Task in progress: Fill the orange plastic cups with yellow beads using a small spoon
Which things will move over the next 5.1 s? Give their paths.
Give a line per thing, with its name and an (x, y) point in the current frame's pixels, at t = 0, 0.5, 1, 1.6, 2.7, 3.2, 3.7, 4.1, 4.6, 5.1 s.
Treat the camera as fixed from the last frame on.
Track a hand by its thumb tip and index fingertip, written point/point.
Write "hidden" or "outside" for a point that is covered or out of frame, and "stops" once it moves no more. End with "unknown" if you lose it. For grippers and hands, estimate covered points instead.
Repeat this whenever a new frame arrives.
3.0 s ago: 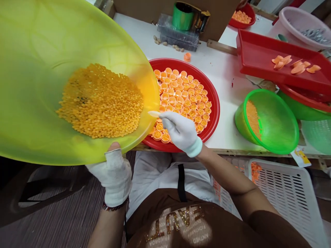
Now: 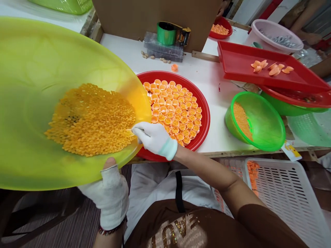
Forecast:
large yellow-green basin of yellow beads: (57, 105) (52, 108) (43, 107) (29, 106) (36, 107) (35, 106) (34, 107) (33, 107) (30, 107) (33, 110)
small translucent plastic spoon: (131, 131) (154, 117) (163, 105) (125, 135) (145, 114) (129, 131) (161, 109) (140, 112) (129, 127) (151, 121)
right hand: (132, 130)/(133, 134) (163, 107)/(162, 113) (168, 110)/(166, 109) (131, 126)/(130, 131) (154, 104)/(151, 110) (139, 119)/(137, 124) (167, 103)/(166, 107) (146, 107)/(144, 112) (138, 114)/(137, 121) (155, 114)/(155, 119)

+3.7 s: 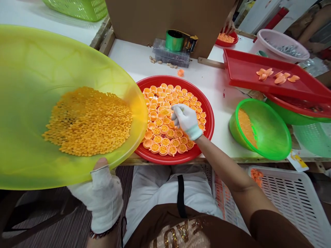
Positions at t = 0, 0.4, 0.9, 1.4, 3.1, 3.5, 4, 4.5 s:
large yellow-green basin of yellow beads: (53, 105) (52, 105) (49, 105) (51, 108) (50, 107) (43, 104) (45, 106) (50, 108)
small translucent plastic spoon: (167, 112) (147, 114) (135, 128) (157, 123) (158, 128) (131, 127) (139, 133) (156, 138)
right hand: (173, 106)/(172, 110) (154, 110)/(151, 114) (144, 116)/(144, 123) (161, 117)/(160, 121) (165, 118)/(163, 123) (133, 127)/(133, 130) (148, 119)/(148, 127) (160, 135)/(159, 138)

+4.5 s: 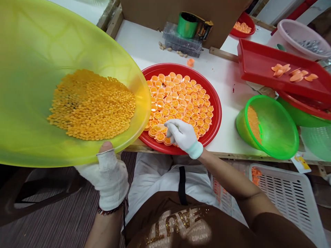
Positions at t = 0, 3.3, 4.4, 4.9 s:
large yellow-green basin of yellow beads: (58, 84) hidden (72, 94) (70, 91)
small translucent plastic spoon: (162, 127) (133, 116) (188, 94) (130, 119)
right hand: (166, 124)/(164, 127) (133, 113)/(134, 118) (193, 91)/(191, 94) (130, 115)/(133, 120)

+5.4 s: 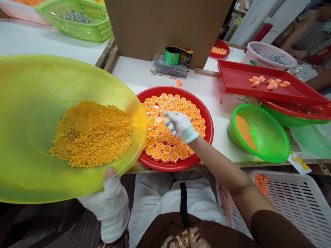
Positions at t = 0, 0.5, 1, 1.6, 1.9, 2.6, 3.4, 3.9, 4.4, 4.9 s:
large yellow-green basin of yellow beads: (62, 129) (68, 128) (65, 128) (61, 130) (64, 129) (53, 127) (59, 127) (56, 126) (51, 126) (47, 125)
small translucent plastic spoon: (157, 120) (167, 109) (127, 143) (168, 111) (160, 111) (141, 131) (144, 122) (136, 136) (158, 112) (133, 131)
right hand: (166, 111)/(164, 115) (170, 112)/(168, 113) (131, 134)/(131, 138) (173, 107)/(170, 110) (163, 116)/(159, 116) (151, 120)/(149, 125) (150, 118)/(148, 122) (146, 124)/(144, 129) (163, 107)/(162, 111) (134, 128)/(134, 133)

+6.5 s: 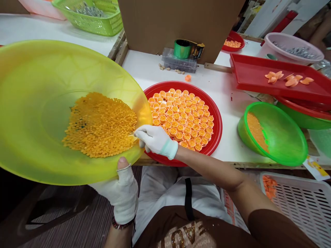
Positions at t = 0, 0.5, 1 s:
small translucent plastic spoon: (133, 136) (159, 121) (163, 118)
left hand: (128, 158)/(84, 155) (119, 157)/(81, 154) (121, 158)/(82, 154)
right hand: (134, 133)/(136, 137) (167, 111)/(165, 116) (171, 108)/(168, 114)

